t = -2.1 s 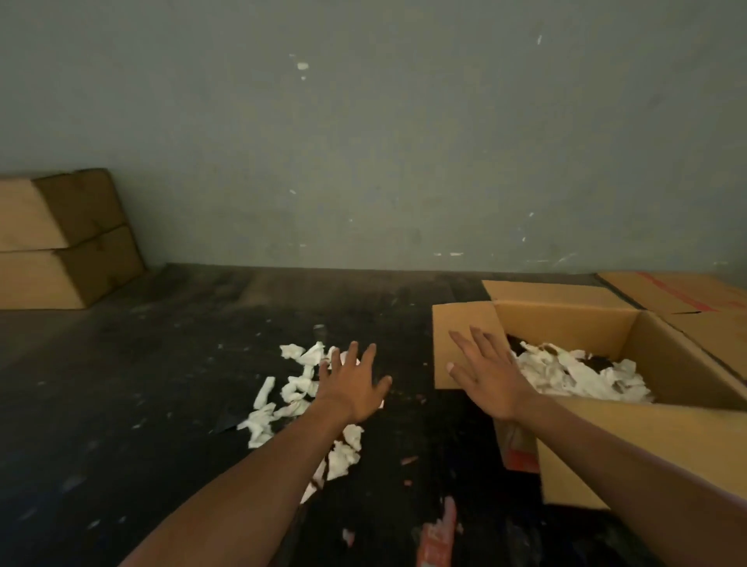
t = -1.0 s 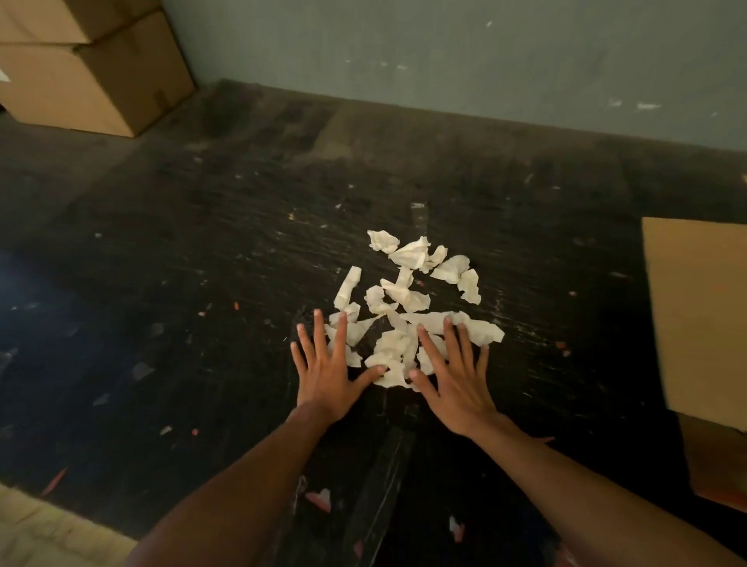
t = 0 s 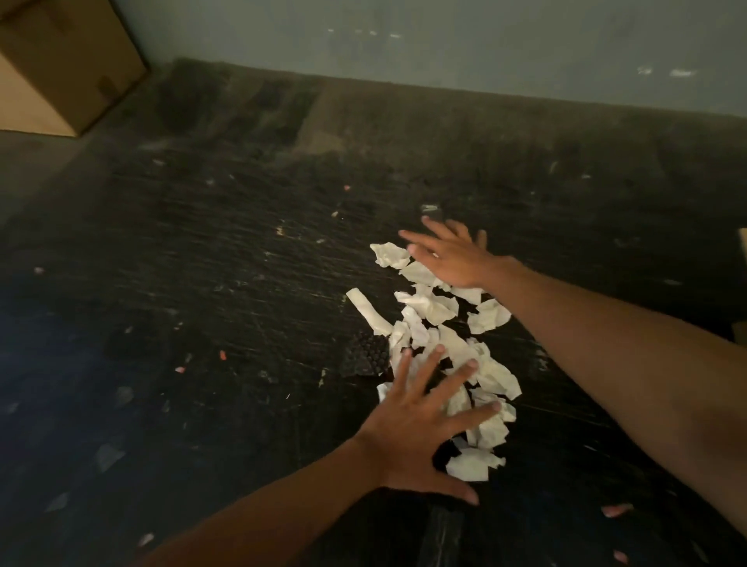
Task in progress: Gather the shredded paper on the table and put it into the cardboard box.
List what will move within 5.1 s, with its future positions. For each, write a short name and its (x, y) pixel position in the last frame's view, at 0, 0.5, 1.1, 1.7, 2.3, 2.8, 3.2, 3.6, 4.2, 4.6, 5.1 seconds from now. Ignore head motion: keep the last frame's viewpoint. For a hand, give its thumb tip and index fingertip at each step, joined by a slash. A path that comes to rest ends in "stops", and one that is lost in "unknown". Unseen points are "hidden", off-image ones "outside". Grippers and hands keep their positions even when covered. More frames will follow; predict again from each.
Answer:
handful of white shredded paper: (414, 351) (397, 354) (404, 364) (411, 340) (409, 349) (363, 356) (356, 386) (421, 418) (438, 379) (418, 360) (484, 258)
handful of white shredded paper: (458, 313) (489, 333) (478, 355) (468, 322) (485, 337) (491, 313) (532, 364) (508, 384) (505, 376) (524, 390) outside
left hand: (473, 491)/(498, 394) (425, 420)/(417, 327) (416, 389)/(423, 294) (448, 408)/(408, 300) (425, 376)/(405, 341) (369, 362)/(366, 348) (365, 390)/(359, 365) (456, 509)/(448, 382) (443, 398)/(439, 366) (410, 389)/(404, 331) (469, 288)/(476, 229)
right hand: (410, 246)/(401, 232) (457, 266)/(447, 266) (465, 355)/(460, 286) (446, 392)/(446, 285) (446, 353)/(434, 326) (490, 321)/(486, 320) (541, 397)/(535, 367) (479, 446)/(492, 341) (488, 375)/(492, 355) (511, 374)/(514, 368) outside

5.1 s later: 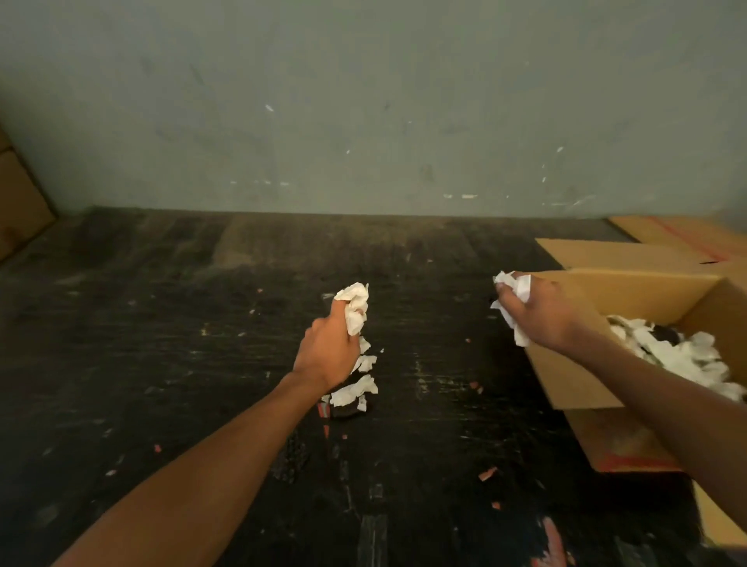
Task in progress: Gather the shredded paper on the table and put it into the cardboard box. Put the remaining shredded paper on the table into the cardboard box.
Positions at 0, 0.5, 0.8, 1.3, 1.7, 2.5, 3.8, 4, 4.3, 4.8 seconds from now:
handful of white shredded paper: (351, 307) (612, 281) (689, 282) (674, 342) (674, 342) (674, 342) hidden hidden hidden hidden
handful of white shredded paper: (514, 299) (710, 297) outside (722, 349) (722, 349) (722, 349) hidden hidden hidden hidden
small bunch of paper scraps: (356, 380) (356, 380) (356, 380) (356, 380) (356, 380) (356, 380) (356, 380) (356, 380) (356, 380) (311, 375)
left hand: (350, 329)/(347, 294) (596, 291)/(587, 259) (669, 298)/(656, 277) (695, 371)/(653, 314) (681, 399)/(626, 342) (642, 385)/(610, 359) outside/(264, 535) (330, 542)/(256, 506) (305, 480)/(249, 446) (286, 456)/(253, 426)
right hand: (501, 284)/(504, 296) (689, 285)/(697, 312) (737, 290)/(731, 307) (710, 329)/(695, 308) (664, 369)/(646, 348) (703, 397)/(664, 359) (428, 526)/(424, 449) (401, 514)/(408, 426) (353, 445)/(364, 366) (295, 406)/(286, 375)

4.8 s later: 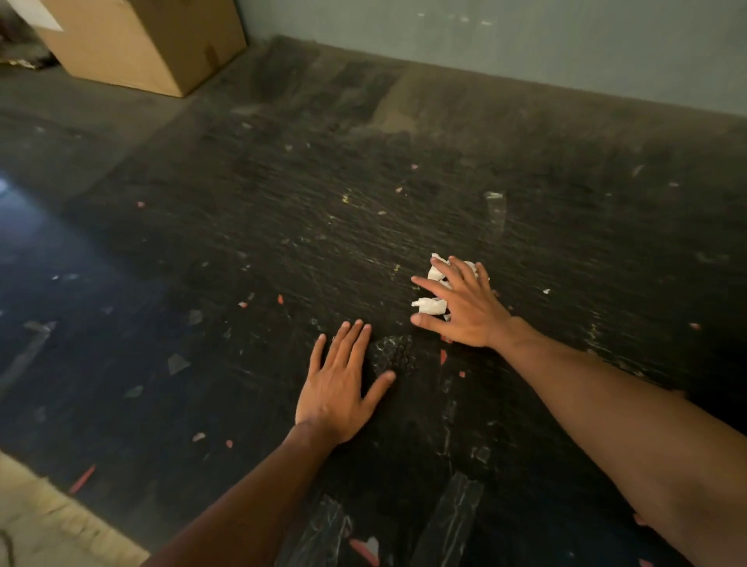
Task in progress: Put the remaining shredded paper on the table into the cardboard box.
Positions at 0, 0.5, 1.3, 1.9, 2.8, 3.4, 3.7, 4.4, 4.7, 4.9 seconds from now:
small bunch of paper scraps: (441, 289) (391, 366) (450, 421) outside outside outside stops
left hand: (389, 369)/(364, 320) (335, 361)/(328, 318) (357, 363)/(354, 328) (686, 428)/(659, 358) outside outside outside outside outside outside
right hand: (414, 318)/(413, 277) (369, 392)/(366, 364) (449, 445)/(448, 409) outside outside outside outside outside outside unknown

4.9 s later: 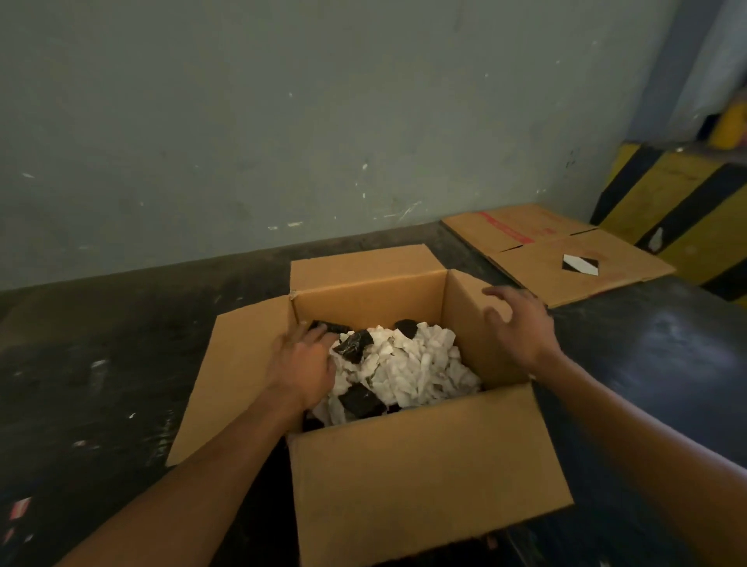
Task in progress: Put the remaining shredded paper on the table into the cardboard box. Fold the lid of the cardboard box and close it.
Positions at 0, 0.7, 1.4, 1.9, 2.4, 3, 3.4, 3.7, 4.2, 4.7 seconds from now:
cardboard box with red print: (391, 380) (390, 381) (290, 408) (273, 410) (285, 410) (292, 409) (292, 404) (301, 393) stops
left hand: (331, 355)/(337, 329) (300, 382)/(278, 337) (141, 404)/(98, 404) (11, 416)/outside (143, 466)/(178, 426) (132, 511)/(163, 451) (151, 452)/(125, 405) (179, 403)/(163, 373) (186, 378)/(173, 376) (188, 374)/(172, 375)
right hand: (486, 311)/(485, 290) (540, 319)/(541, 311) (294, 450)/(313, 390) (284, 457)/(308, 393) (307, 451)/(316, 408) (398, 464)/(360, 424) (360, 398)/(384, 340) (355, 354)/(373, 326) (338, 286)/(363, 273) (357, 236)/(348, 253)

